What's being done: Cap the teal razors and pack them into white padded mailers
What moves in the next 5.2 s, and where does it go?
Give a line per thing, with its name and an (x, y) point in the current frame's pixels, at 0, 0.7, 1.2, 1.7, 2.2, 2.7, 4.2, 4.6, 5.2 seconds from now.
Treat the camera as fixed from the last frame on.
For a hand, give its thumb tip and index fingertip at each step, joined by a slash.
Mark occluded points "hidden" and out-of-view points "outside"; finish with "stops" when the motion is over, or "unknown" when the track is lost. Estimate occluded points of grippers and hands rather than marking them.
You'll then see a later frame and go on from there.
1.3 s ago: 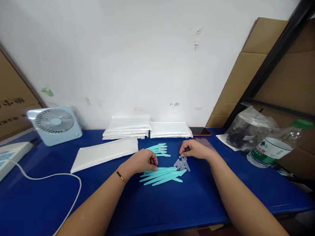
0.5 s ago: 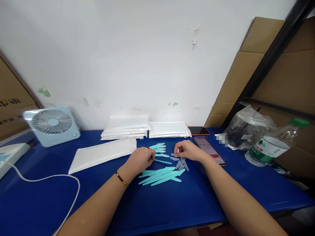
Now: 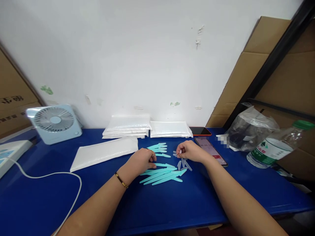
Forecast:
teal razor: (161, 165) (161, 161) (160, 156) hidden hidden hidden hidden hidden hidden
teal razor: hidden hidden hidden (163, 167) (160, 156) (162, 155) hidden hidden hidden
clear razor cap: (176, 155) (173, 159) (168, 156) hidden hidden hidden hidden hidden hidden
clear razor cap: hidden hidden hidden (174, 150) (175, 153) (169, 155) hidden hidden hidden
left hand: (155, 167)/(155, 164) (154, 162)/(152, 163) (154, 157)/(153, 157) (159, 168)/(158, 170) (153, 157)/(152, 158) (156, 156)/(155, 157) (156, 162)/(154, 162) (157, 161)/(154, 161) (163, 175)/(160, 175)
right hand: (178, 158)/(178, 157) (175, 161)/(174, 160) (170, 155)/(169, 155) (177, 150)/(177, 151) (176, 154)/(175, 154) (171, 156)/(169, 155) (177, 162)/(176, 161) (171, 160)/(170, 159) (183, 165)/(183, 162)

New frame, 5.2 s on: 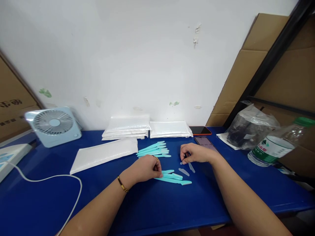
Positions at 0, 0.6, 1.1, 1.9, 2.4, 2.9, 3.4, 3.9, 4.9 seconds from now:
teal razor: (163, 172) (162, 157) (162, 160) stops
teal razor: hidden (160, 171) (160, 171) (160, 149) (158, 150) (159, 152) (161, 154) (162, 151) hidden
clear razor cap: (183, 163) (175, 156) hidden hidden hidden hidden hidden hidden hidden
clear razor cap: hidden hidden (185, 157) (174, 141) (182, 175) (184, 171) (178, 146) (171, 148) hidden
left hand: (164, 176)/(160, 176) (154, 158)/(152, 159) (157, 162)/(156, 158) (155, 150)/(155, 157) (152, 151)/(152, 160) (153, 153)/(153, 161) (158, 154)/(159, 161) (158, 153)/(159, 160) (156, 155)/(157, 153)
right hand: (183, 165)/(183, 162) (178, 156)/(176, 156) (182, 157)/(180, 154) (181, 141)/(180, 140) (181, 150)/(178, 151) (188, 180)/(183, 175) (178, 150)/(174, 146) (176, 149)/(176, 146) (181, 160)/(180, 157)

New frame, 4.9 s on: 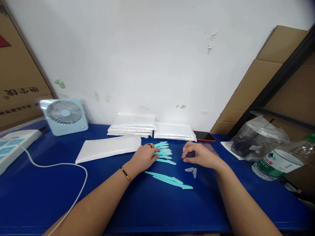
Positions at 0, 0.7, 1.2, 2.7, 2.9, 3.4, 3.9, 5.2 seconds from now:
bunch of teal razors: hidden hidden hidden hidden (163, 154) (167, 159) (164, 162) (153, 144)
teal razor: (164, 176) (166, 157) (167, 153) hidden hidden hidden hidden hidden
teal razor: (174, 184) (174, 184) (174, 184) (170, 157) hidden hidden hidden hidden
clear razor cap: (189, 169) (181, 150) (178, 149) hidden hidden hidden hidden hidden
clear razor cap: (195, 172) (195, 172) (195, 172) (179, 156) hidden hidden hidden hidden
left hand: (160, 155)/(161, 153) (159, 159)/(157, 161) (160, 155)/(158, 157) (161, 156)/(161, 159) (161, 161)/(159, 151) (161, 163)/(165, 157) (161, 166)/(163, 161) (157, 149)/(152, 152)
right hand: (184, 163)/(183, 160) (182, 149)/(182, 149) (179, 145)/(182, 150) (181, 156)/(178, 157) (175, 162)/(173, 162) (173, 168)/(166, 153) (170, 166)/(166, 161) (159, 163)/(152, 159)

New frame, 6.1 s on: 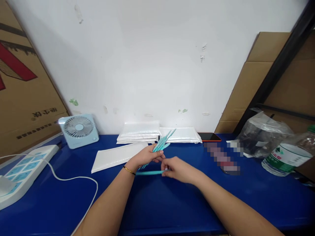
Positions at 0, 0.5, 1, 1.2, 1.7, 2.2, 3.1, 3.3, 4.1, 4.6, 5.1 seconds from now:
white padded mailer: (119, 157) (119, 157) (119, 157) (119, 157) (119, 157) (119, 157) (138, 154) (144, 179) (144, 162) stops
bunch of teal razors: (159, 146) (176, 145) (169, 156) (171, 161) (173, 160) (166, 155) (188, 142) (188, 142) (181, 152) (174, 156) (173, 158)
left hand: (165, 152)/(163, 155) (180, 154)/(178, 150) (176, 158)/(177, 156) (179, 171)/(178, 167) (167, 157)/(167, 158) (155, 142)/(158, 128) (153, 147)/(155, 142) (156, 181)/(161, 147) (155, 166)/(161, 149) (153, 162)/(160, 147) (153, 162)/(160, 149)
right hand: (163, 174)/(163, 172) (181, 132)/(179, 122) (163, 151)/(161, 146) (169, 146)/(167, 145) (175, 174)/(170, 162) (161, 168)/(161, 168) (179, 148)/(178, 149) (183, 149)/(182, 150) (188, 153)/(185, 153) (184, 152)/(182, 153) (182, 151)/(181, 153)

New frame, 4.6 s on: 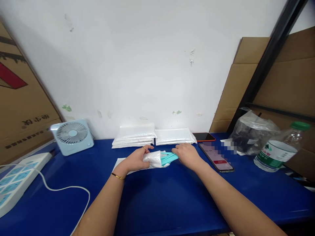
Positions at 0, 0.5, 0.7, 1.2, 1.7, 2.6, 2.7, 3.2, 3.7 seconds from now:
white padded mailer: (140, 164) (140, 164) (146, 168) (149, 173) (142, 179) (144, 179) (146, 177) (150, 177) (163, 172)
bunch of teal razors: (169, 158) (168, 160) (171, 159) (175, 164) (171, 169) (174, 172) (175, 173) hidden hidden
left hand: (148, 165)/(154, 149) (148, 165)/(154, 152) (155, 174)/(161, 158) (168, 184)/(169, 158) (170, 192)/(168, 157) (130, 191)/(137, 161) (134, 191)/(140, 161) (135, 195)/(145, 163) (139, 164)/(150, 150)
right hand: (179, 153)/(176, 155) (177, 153)/(175, 155) (177, 154)/(175, 156) (177, 171)/(167, 152) (178, 149)/(169, 149) (174, 174)/(169, 167) (174, 171)/(169, 167) (178, 176)/(172, 165) (196, 174)/(181, 169)

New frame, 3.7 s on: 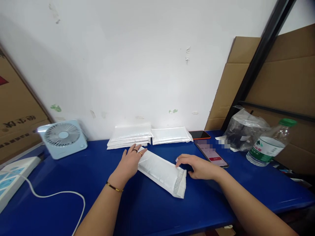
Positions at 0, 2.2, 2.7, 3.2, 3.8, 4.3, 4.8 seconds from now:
white padded mailer: (160, 172) (165, 135) (166, 134) hidden hidden hidden hidden
white padded mailer: hidden hidden hidden (171, 169) (178, 163) (179, 151) (178, 148)
right hand: (193, 172)/(178, 168) (176, 143)/(167, 131) (180, 134)/(178, 135) (186, 153)/(182, 151) (189, 145)/(190, 150) (188, 146)/(182, 146) (187, 147)/(183, 148)

